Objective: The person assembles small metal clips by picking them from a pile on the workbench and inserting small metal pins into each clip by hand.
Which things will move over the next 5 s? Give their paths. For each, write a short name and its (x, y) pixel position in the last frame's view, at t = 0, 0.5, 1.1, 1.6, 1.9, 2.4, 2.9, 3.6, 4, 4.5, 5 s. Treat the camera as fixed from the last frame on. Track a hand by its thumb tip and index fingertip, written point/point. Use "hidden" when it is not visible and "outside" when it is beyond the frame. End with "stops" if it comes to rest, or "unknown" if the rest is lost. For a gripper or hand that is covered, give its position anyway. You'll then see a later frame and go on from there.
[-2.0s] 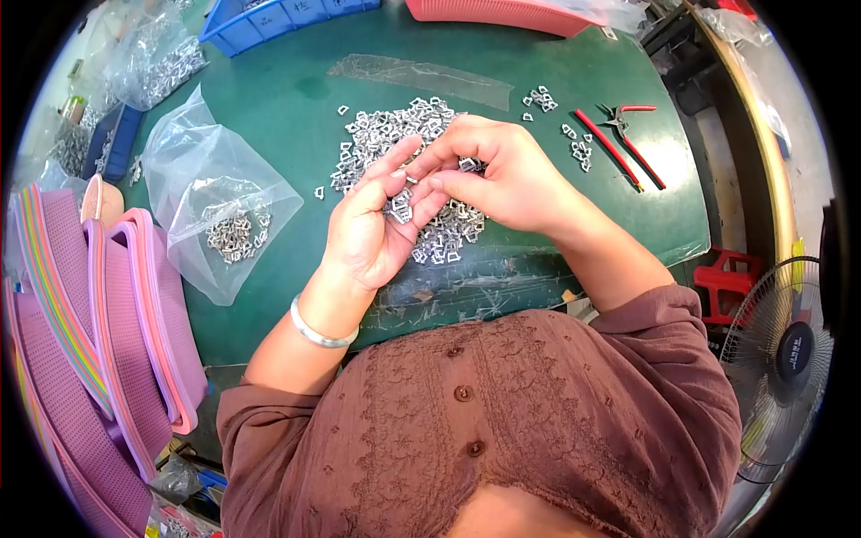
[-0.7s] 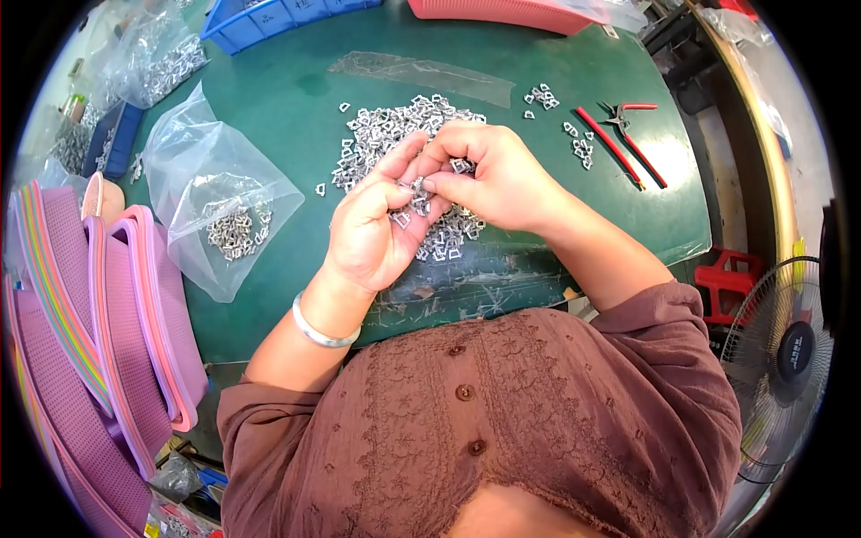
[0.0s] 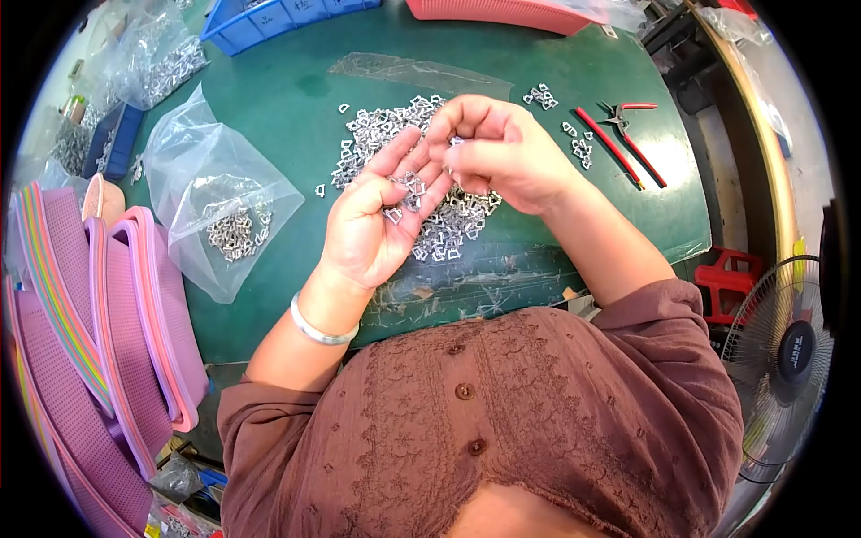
left hand: (398, 182)/(418, 131) (392, 179)/(413, 132) (379, 177)/(406, 127) (387, 174)/(411, 134) (383, 173)/(412, 134) (407, 166)/(423, 153) (410, 162)/(419, 172) (392, 171)/(416, 138) stops
right hand: (448, 159)/(439, 149) (437, 173)/(415, 161) (432, 186)/(420, 176) (421, 201)/(410, 188) (426, 195)/(415, 182) (433, 152)/(425, 155) (428, 155)/(420, 157) (453, 147)/(435, 135) (430, 184)/(419, 172) (434, 170)/(435, 163) (424, 197)/(427, 194)

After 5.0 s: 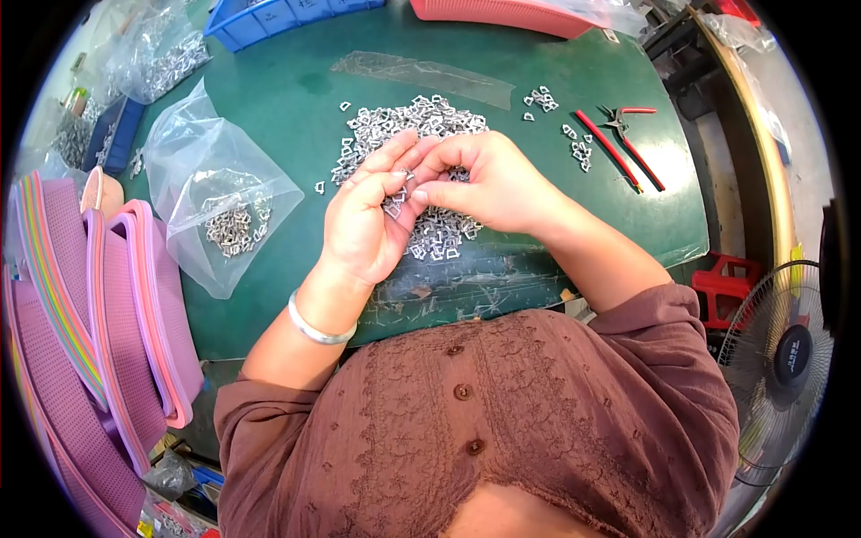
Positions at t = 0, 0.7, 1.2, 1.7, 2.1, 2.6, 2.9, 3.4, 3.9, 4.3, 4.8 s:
left hand: (397, 173)/(411, 135) (387, 167)/(399, 124) (380, 164)/(406, 127) (382, 165)/(411, 129) (382, 161)/(413, 128) (382, 157)/(419, 134) (382, 153)/(419, 133) (406, 161)/(425, 160) (403, 160)/(416, 166) (399, 162)/(414, 167) (385, 160)/(409, 165)
right hand: (424, 195)/(427, 193) (427, 185)/(421, 176) (452, 152)/(452, 142) (423, 182)/(412, 170) (440, 155)/(437, 147) (431, 175)/(418, 171) (423, 198)/(414, 183) (439, 167)/(437, 158) (431, 175)/(428, 163) (428, 174)/(423, 164) (430, 164)/(422, 159)

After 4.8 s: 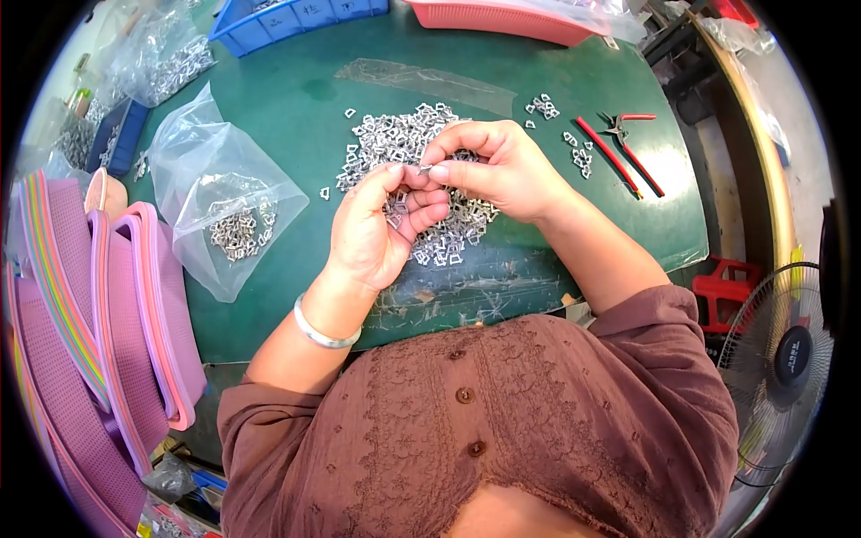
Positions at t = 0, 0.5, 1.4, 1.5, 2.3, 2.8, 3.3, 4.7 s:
left hand: (390, 166)/(413, 172) (358, 148)/(429, 140) (370, 151)/(447, 157) (370, 148)/(448, 153) (371, 149)/(455, 155) (371, 144)/(458, 152) (366, 147)/(450, 154) (350, 145)/(433, 141)
right hand: (435, 171)/(426, 166) (455, 140)/(450, 140) (431, 182)/(423, 179) (439, 164)/(432, 161) (439, 197)/(417, 184) (471, 148)/(458, 146) (437, 207)/(418, 198) (446, 170)/(430, 168)

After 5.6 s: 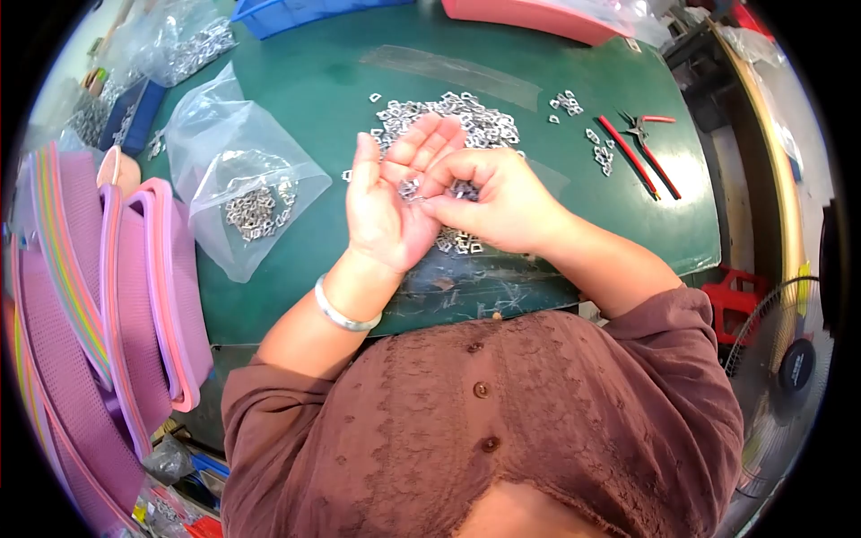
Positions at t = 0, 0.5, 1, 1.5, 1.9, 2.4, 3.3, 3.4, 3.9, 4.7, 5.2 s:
handful of small metal clips: (410, 190) (419, 193) (428, 197) (434, 198) (435, 194) (434, 198) (434, 198) (435, 198) (432, 202) (431, 204) (443, 188)
left hand: (361, 132)/(438, 120) (400, 143)/(466, 137) (393, 131)/(464, 124) (370, 133)/(482, 136) (371, 134)/(479, 139) (374, 129)/(482, 142) (374, 129)/(483, 135) (376, 128)/(481, 134) (366, 132)/(469, 121) (365, 132)/(465, 122) (377, 129)/(477, 128)
right hand: (433, 208)/(431, 202) (263, 248)/(266, 245) (213, 209)/(224, 192) (455, 201)/(440, 187) (457, 193)/(442, 180) (469, 179)/(460, 171) (485, 150)/(464, 147) (481, 164)/(458, 155) (450, 201)/(448, 189) (442, 207)/(443, 197) (450, 194)/(455, 185)

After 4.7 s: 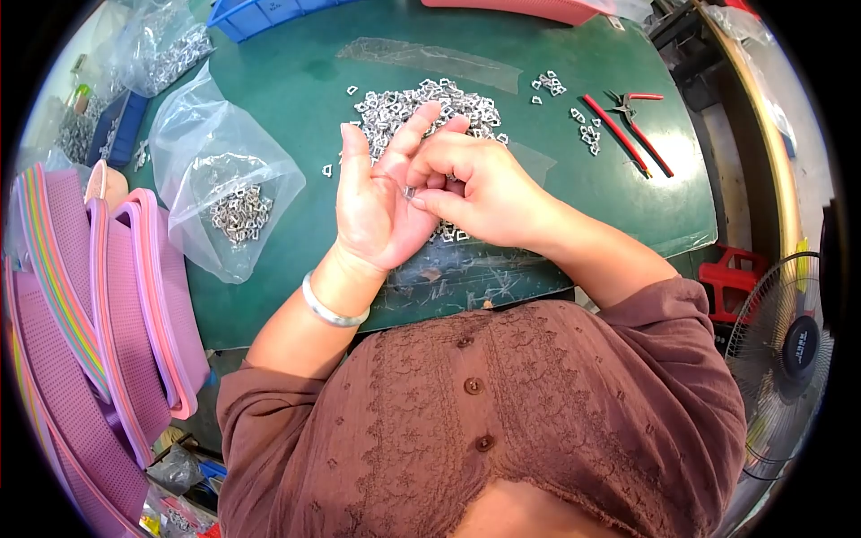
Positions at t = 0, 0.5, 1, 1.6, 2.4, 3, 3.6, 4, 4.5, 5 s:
handful of small metal clips: (410, 194) (421, 176) hidden hidden hidden hidden hidden hidden hidden hidden
handful of small metal clips: hidden hidden hidden hidden (444, 174) (423, 194) (425, 215) (429, 224) stops
left hand: (338, 125)/(441, 107) (350, 120)/(454, 112) (331, 171)/(367, 180) (249, 188)/(238, 168) (405, 169)/(427, 166) (373, 151)/(428, 141) (395, 183)/(442, 165) (393, 185)/(445, 167) (383, 184)/(437, 163) (381, 184)/(439, 163)
right hand: (423, 196)/(423, 186) (429, 181)/(433, 172) (503, 189)/(485, 159) (492, 206)/(477, 195) (479, 191)/(462, 179) (466, 181)/(441, 167) (468, 170)/(445, 160) (466, 189)/(451, 178) (473, 198)/(472, 182) (472, 201)/(473, 191)

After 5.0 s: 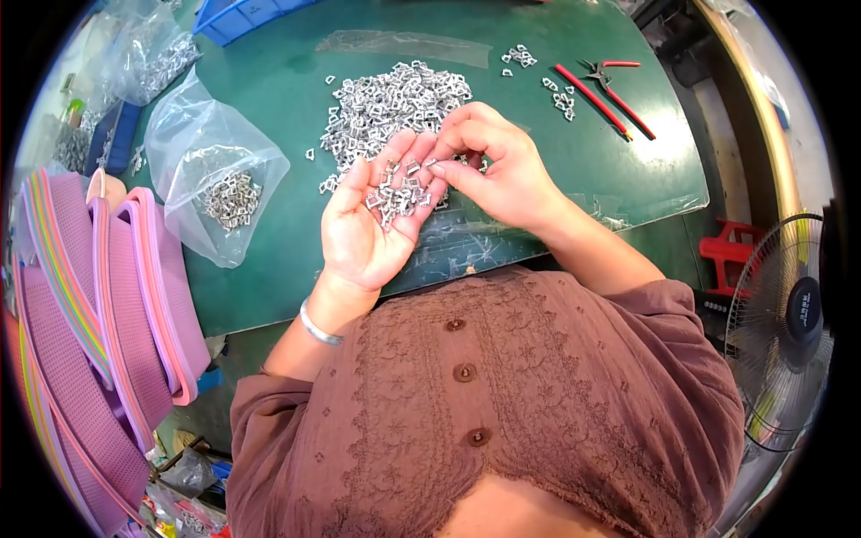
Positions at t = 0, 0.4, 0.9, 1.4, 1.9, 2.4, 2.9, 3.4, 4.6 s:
handful of small metal clips: (398, 195) (400, 195) (406, 196) (404, 200) (412, 206) (409, 207) (417, 212) stops
left hand: (355, 157)/(407, 133) (358, 155)/(410, 132) (365, 159)/(415, 138) (363, 160)/(417, 137) (372, 162)/(422, 156) (371, 159)/(432, 149) (369, 160)/(424, 159) (380, 158)/(442, 164) (379, 155)/(453, 159)
right hand: (441, 166)/(441, 155) (446, 166)/(450, 158) (438, 172)/(426, 160) (445, 167)/(440, 160) (428, 168)/(410, 168) (441, 163)/(430, 160) (423, 180)/(402, 182) (431, 191)/(421, 187) (458, 123)/(457, 132)

